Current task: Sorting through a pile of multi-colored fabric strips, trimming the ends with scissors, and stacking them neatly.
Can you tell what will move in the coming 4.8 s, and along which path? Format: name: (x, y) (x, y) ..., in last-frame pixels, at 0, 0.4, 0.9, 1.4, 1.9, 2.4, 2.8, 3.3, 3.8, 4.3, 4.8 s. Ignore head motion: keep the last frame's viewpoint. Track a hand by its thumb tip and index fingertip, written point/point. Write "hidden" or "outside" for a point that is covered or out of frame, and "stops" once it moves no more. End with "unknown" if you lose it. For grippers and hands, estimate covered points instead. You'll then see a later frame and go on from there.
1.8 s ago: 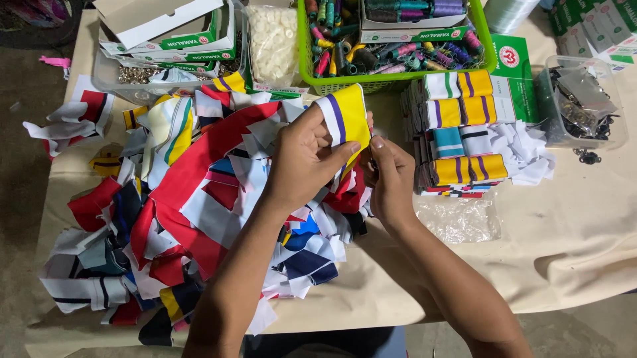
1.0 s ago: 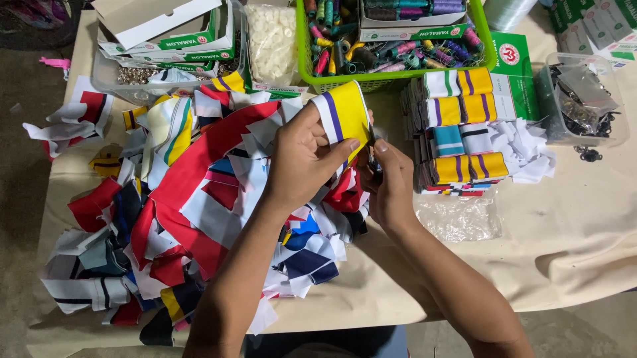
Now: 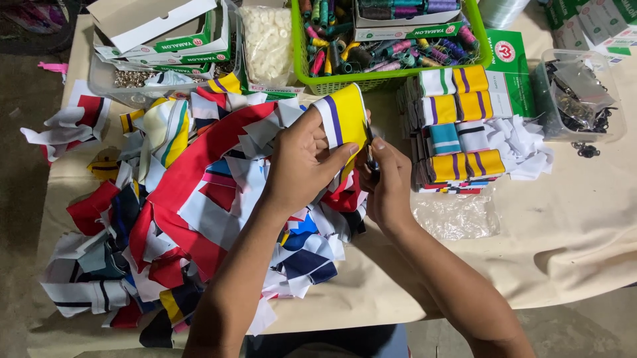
yellow fabric strip with purple and white stripes: (343, 117) (346, 120) (352, 121) (348, 118) (353, 123) (353, 122) (354, 123) (349, 122) (352, 123) (354, 125) (356, 126)
left hand: (363, 148)/(350, 117) (368, 150)/(353, 120) (369, 157)/(357, 127) (364, 152)/(351, 123) (364, 158)/(355, 128) (364, 157)/(355, 126) (364, 160)/(357, 129) (363, 155)/(352, 124) (363, 158)/(355, 129) (368, 161)/(357, 130) (370, 163)/(361, 132)

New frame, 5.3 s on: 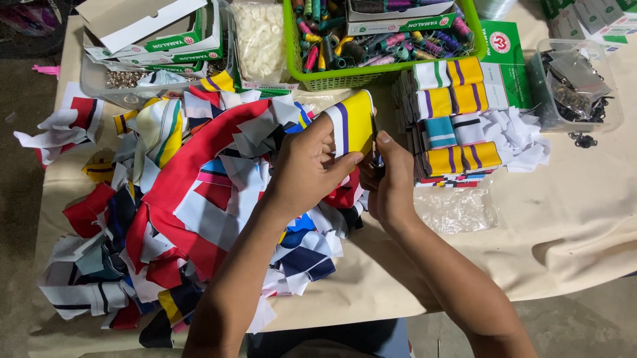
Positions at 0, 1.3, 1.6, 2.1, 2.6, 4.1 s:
yellow fabric strip with purple and white stripes: (352, 122) (360, 129) (361, 129) (362, 130) (290, 110) (316, 135)
small black thread snips: (377, 150) (382, 146) (383, 147) (384, 149) (388, 147) (463, 89)
left hand: (365, 161)/(357, 130) (365, 166)/(362, 132) (364, 166)/(361, 135) (362, 168)/(359, 138) (309, 128)/(291, 78) (313, 146)/(332, 131)
right hand: (383, 130)/(366, 154) (392, 131)/(374, 152) (391, 131)/(376, 154) (389, 130)/(377, 153) (395, 120)/(376, 157) (427, 86)/(422, 74)

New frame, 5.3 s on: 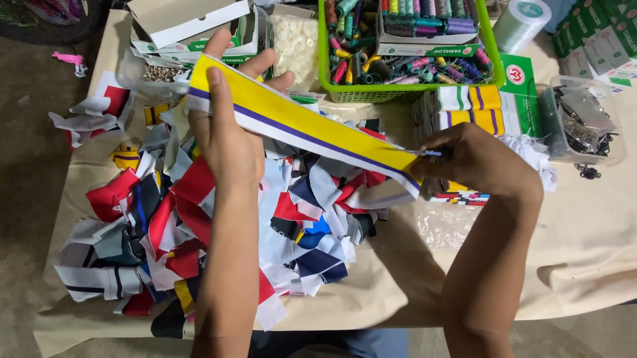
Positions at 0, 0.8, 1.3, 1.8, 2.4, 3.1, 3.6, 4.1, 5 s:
yellow fabric strip with purple and white stripes: (304, 127) (333, 148) (382, 145) (341, 141) (336, 137) (338, 122) (337, 117) (339, 119) (343, 122)
small black thread snips: (426, 153) (382, 146) (463, 82) (417, 88) (396, 117) (368, 136) (367, 140) stops
left hand: (212, 79)/(223, 38) (301, 100)/(345, 77) (369, 146)/(397, 159) (329, 103)/(368, 89) (327, 111)/(324, 110) (363, 129)/(355, 104) (357, 133)/(345, 84) (360, 135)/(349, 86) (373, 133)/(358, 114)
right hand: (413, 173)/(409, 164) (360, 189)/(356, 169) (408, 92)/(411, 101) (389, 97)/(379, 112) (370, 139)/(375, 134) (377, 127)/(362, 156) (376, 136)/(362, 163) (377, 135)/(364, 165) (377, 131)/(356, 159)

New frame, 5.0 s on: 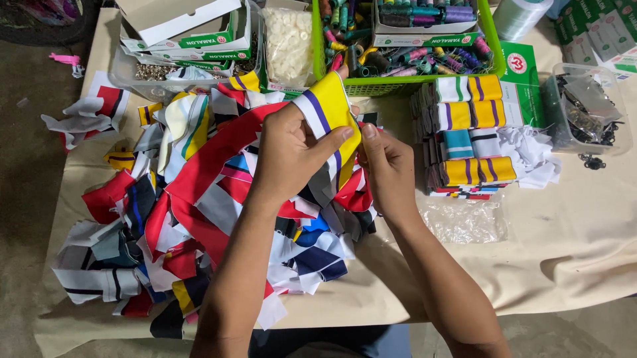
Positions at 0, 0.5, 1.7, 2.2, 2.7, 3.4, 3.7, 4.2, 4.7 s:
yellow fabric strip with purple and white stripes: (331, 115) (336, 118) (343, 123) (343, 124) (343, 124) (344, 126) (343, 125) (348, 127) (351, 130)
small black thread snips: (361, 137) (365, 137) (369, 136) (369, 136) (369, 135) (370, 136) (369, 136) (372, 136) (375, 135)
left hand: (362, 127)/(347, 107) (354, 136)/(349, 85) (371, 145)/(357, 123) (366, 146)/(351, 122) (364, 148)/(350, 123) (372, 152)/(358, 120) (379, 148)/(364, 114) (370, 155)/(358, 124) (370, 158)/(357, 129)
right hand: (369, 124)/(348, 153) (371, 130)/(355, 156) (375, 129)/(353, 150) (375, 124)/(350, 147) (379, 126)/(354, 152) (380, 126)/(355, 151) (378, 126)/(353, 149) (381, 126)/(354, 145) (383, 124)/(352, 141)

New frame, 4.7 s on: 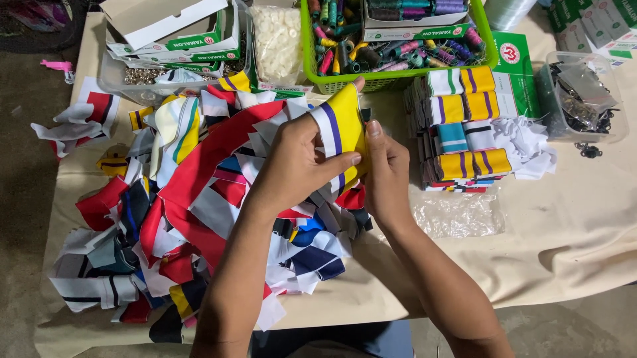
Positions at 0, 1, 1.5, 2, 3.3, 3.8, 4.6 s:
yellow fabric strip with purple and white stripes: (341, 128) (344, 133) (347, 138) (349, 139) (229, 124) (289, 126) (329, 119)
small black thread snips: (366, 132) (369, 129) (371, 130) (372, 129) (350, 155) (388, 134) (361, 153)
left hand: (362, 156)/(348, 127) (371, 162)/(358, 126) (378, 166)/(364, 127) (360, 174)/(352, 140) (212, 79)/(220, 42) (301, 115)/(312, 79) (338, 117)/(335, 123)
right hand: (374, 121)/(344, 139) (380, 127)/(349, 145) (379, 121)/(346, 141) (382, 126)/(350, 143) (340, 166)/(342, 160) (373, 139)/(375, 133) (326, 157)/(342, 164)

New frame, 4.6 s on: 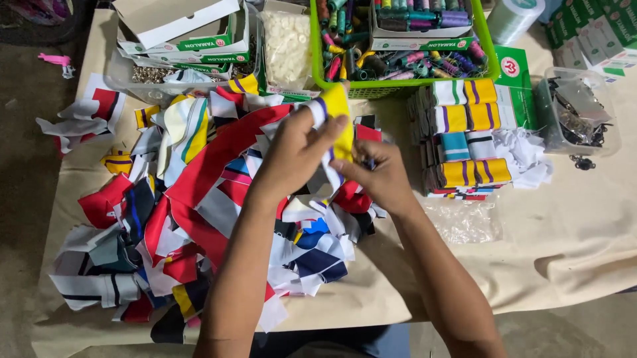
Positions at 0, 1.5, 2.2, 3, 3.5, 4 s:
yellow fabric strip with purple and white stripes: (336, 127) (344, 161) (346, 139) (326, 118) (331, 117) (339, 118)
small black thread snips: (366, 161) (378, 161) (381, 137) (372, 150) (360, 151) (367, 150)
left hand: (347, 126)/(343, 132) (352, 111)/(352, 142) (340, 114)/(340, 132) (340, 127)/(325, 103) (351, 131)/(334, 99) (366, 137)/(354, 109)
right hand: (331, 163)/(346, 171) (348, 161)/(347, 158) (377, 141)/(366, 157) (386, 144)/(354, 144) (369, 145)/(347, 162) (380, 147)/(358, 166)

